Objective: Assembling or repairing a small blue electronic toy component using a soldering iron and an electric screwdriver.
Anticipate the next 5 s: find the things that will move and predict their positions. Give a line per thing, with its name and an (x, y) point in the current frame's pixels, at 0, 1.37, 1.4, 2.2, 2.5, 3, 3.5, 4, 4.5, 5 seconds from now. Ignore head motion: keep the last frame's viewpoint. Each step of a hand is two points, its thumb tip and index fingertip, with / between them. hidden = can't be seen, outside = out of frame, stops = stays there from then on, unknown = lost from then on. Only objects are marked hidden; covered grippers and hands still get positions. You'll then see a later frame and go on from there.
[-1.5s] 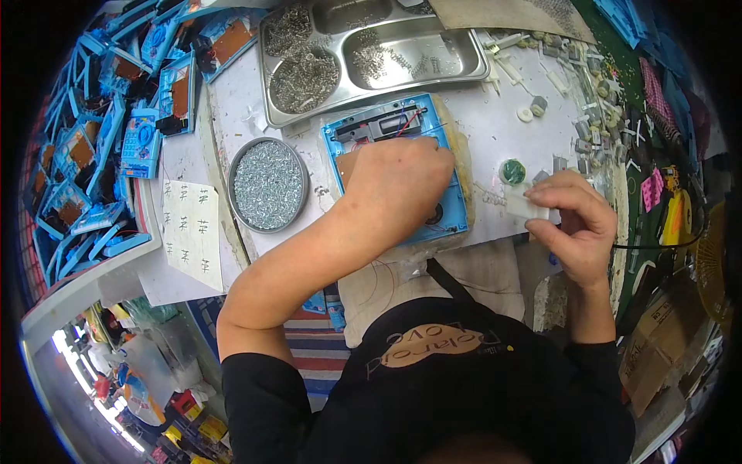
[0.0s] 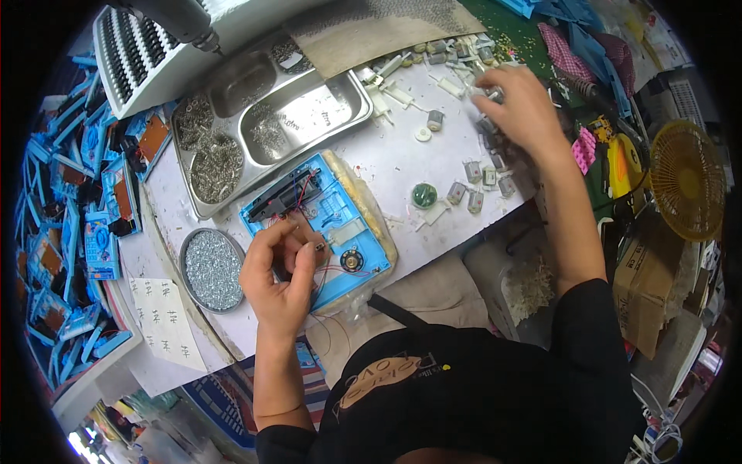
small grey metal solenoid: (492, 95) (455, 181) (464, 182) (431, 189) (426, 189) (371, 243) (377, 246) (370, 266) (373, 263) (400, 204)
left hand: (304, 245)/(293, 226) (370, 23)/(355, 22) (369, 21)/(354, 20) (406, 124)/(402, 109) (367, 273)/(367, 261) (372, 268)/(351, 246) (370, 270)/(346, 251) (352, 278)/(340, 272) (357, 279)/(346, 267) (314, 199)/(296, 179)
right hand: (476, 97)/(482, 85) (477, 189)/(472, 172) (483, 189)/(475, 168) (444, 197)/(425, 174) (440, 193)/(422, 174) (383, 262)/(358, 224) (385, 262)/(364, 219) (380, 275)/(364, 254) (392, 271)/(369, 264) (410, 211)/(398, 198)

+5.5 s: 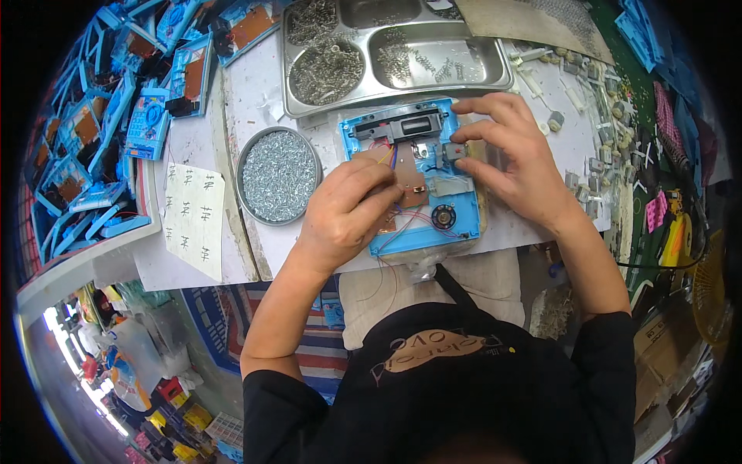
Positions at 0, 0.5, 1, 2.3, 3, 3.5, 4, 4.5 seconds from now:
black soldering iron: (671, 153) (671, 153) (671, 153) (671, 153) (671, 153) (671, 153) (684, 191) (559, 215)
left hand: (389, 206)/(402, 189) (394, 215)/(404, 191) (388, 209)/(401, 190) (369, 159)/(357, 156) (422, 155)/(423, 147) (433, 160)/(429, 151) stops
right hand: (467, 160)/(463, 136) (463, 152)/(456, 136) (405, 161)/(389, 154) (432, 157)/(429, 146) (447, 153)/(453, 146) (645, 199)/(649, 187) (701, 217)/(701, 201) (555, 222)/(558, 199)

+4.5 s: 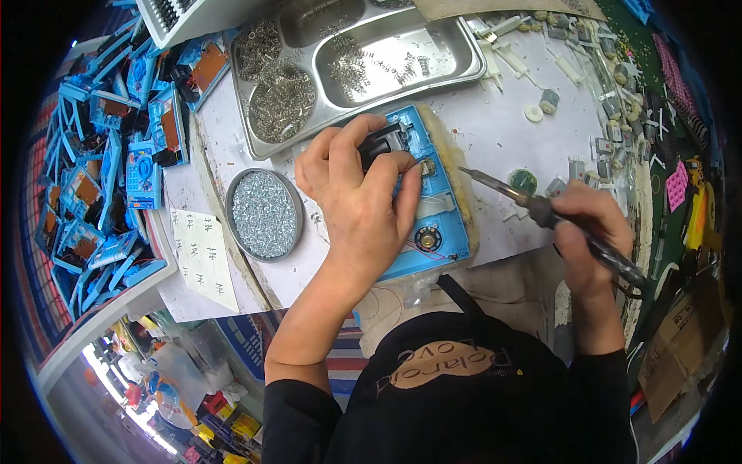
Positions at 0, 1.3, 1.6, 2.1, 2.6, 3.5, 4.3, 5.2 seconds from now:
black soldering iron: (559, 223) (529, 231) (544, 233) (563, 227) (560, 230) (519, 236) (536, 236) (545, 232)
left hand: (407, 172)/(403, 167) (413, 171)/(408, 166) (412, 173)/(407, 168) (412, 175)/(406, 166) (416, 184)/(408, 178) (415, 188)/(409, 183) (415, 190)/(409, 184) (419, 191)/(404, 189)
right hand: (554, 233)/(557, 203) (511, 227)/(517, 206) (525, 231)/(537, 208) (545, 230)/(560, 206) (540, 231)/(554, 210) (505, 238)/(512, 216) (522, 237)/(531, 218) (528, 234)/(539, 213)

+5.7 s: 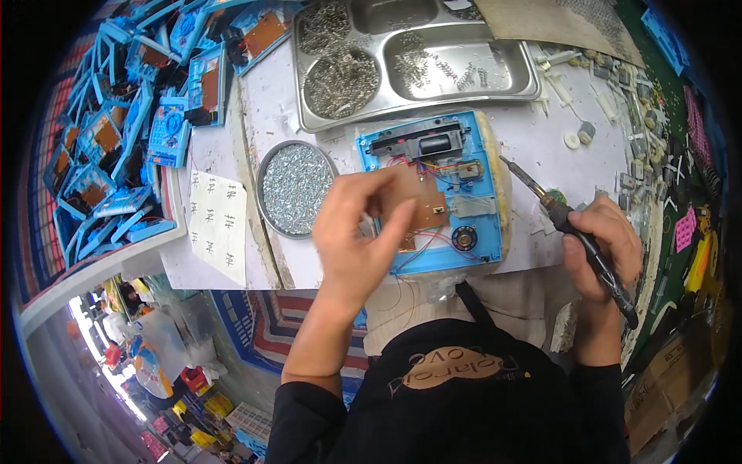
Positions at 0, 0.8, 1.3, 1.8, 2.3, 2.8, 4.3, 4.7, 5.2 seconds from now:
black soldering iron: (573, 232) (464, 139) (450, 138) (452, 127) (463, 150) (549, 215) (520, 227) (522, 218) (517, 214)
left hand: (406, 201)/(390, 179) (418, 171)/(418, 161) (422, 172)/(418, 169) (423, 174)/(423, 164) (420, 176)/(415, 171) (421, 174)/(416, 170) (419, 172)/(412, 170) stops
right hand: (561, 237)/(574, 214) (445, 166)/(433, 104) (436, 160)/(416, 104) (444, 156)/(424, 98) (454, 176)/(437, 125) (530, 221)/(542, 180) (504, 223)/(501, 205) (508, 217)/(503, 197) (500, 211)/(497, 190)

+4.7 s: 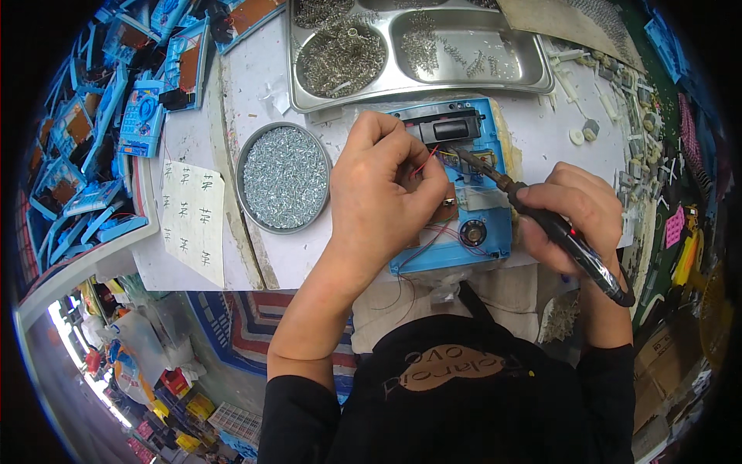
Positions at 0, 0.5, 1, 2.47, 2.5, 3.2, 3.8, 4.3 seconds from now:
black soldering iron: (540, 213) (536, 209) (534, 210) (558, 222) (558, 222) (533, 213) (529, 211) (536, 217)
left hand: (429, 163)/(417, 164) (426, 162)/(414, 163) (425, 162)/(414, 160) (418, 159)/(411, 159) (416, 158)/(411, 158) (415, 157)/(414, 155) (424, 162)/(416, 161) (424, 163)/(416, 162)
right hand: (522, 212)/(525, 191) (516, 205)/(517, 183) (516, 207)/(517, 187) (537, 218)/(547, 196) (537, 218)/(547, 197) (517, 212)/(519, 187) (514, 209)/(515, 187) (518, 212)/(520, 195)

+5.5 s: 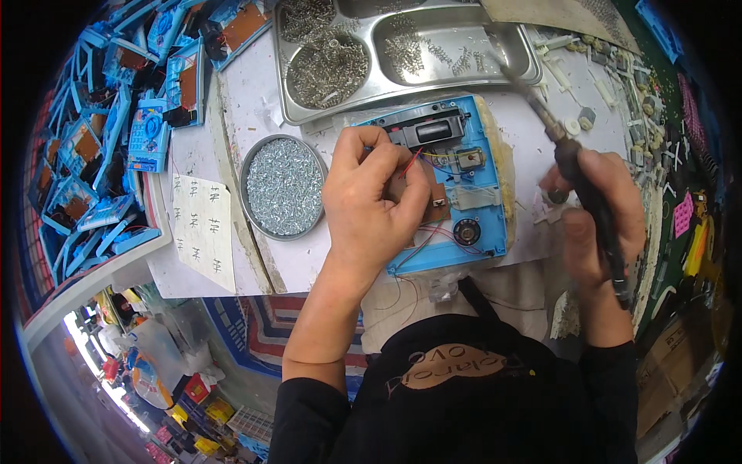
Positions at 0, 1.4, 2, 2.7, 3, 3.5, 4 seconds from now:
black soldering iron: (579, 176) (526, 203) (522, 201) (525, 198) (526, 197) (546, 210) (542, 207)
right hand: (535, 219)/(559, 160) (502, 209)/(515, 183) (497, 207)/(511, 180) (497, 205)/(509, 177) (500, 204)/(512, 175) (523, 218)/(541, 191) (517, 215)/(533, 187)

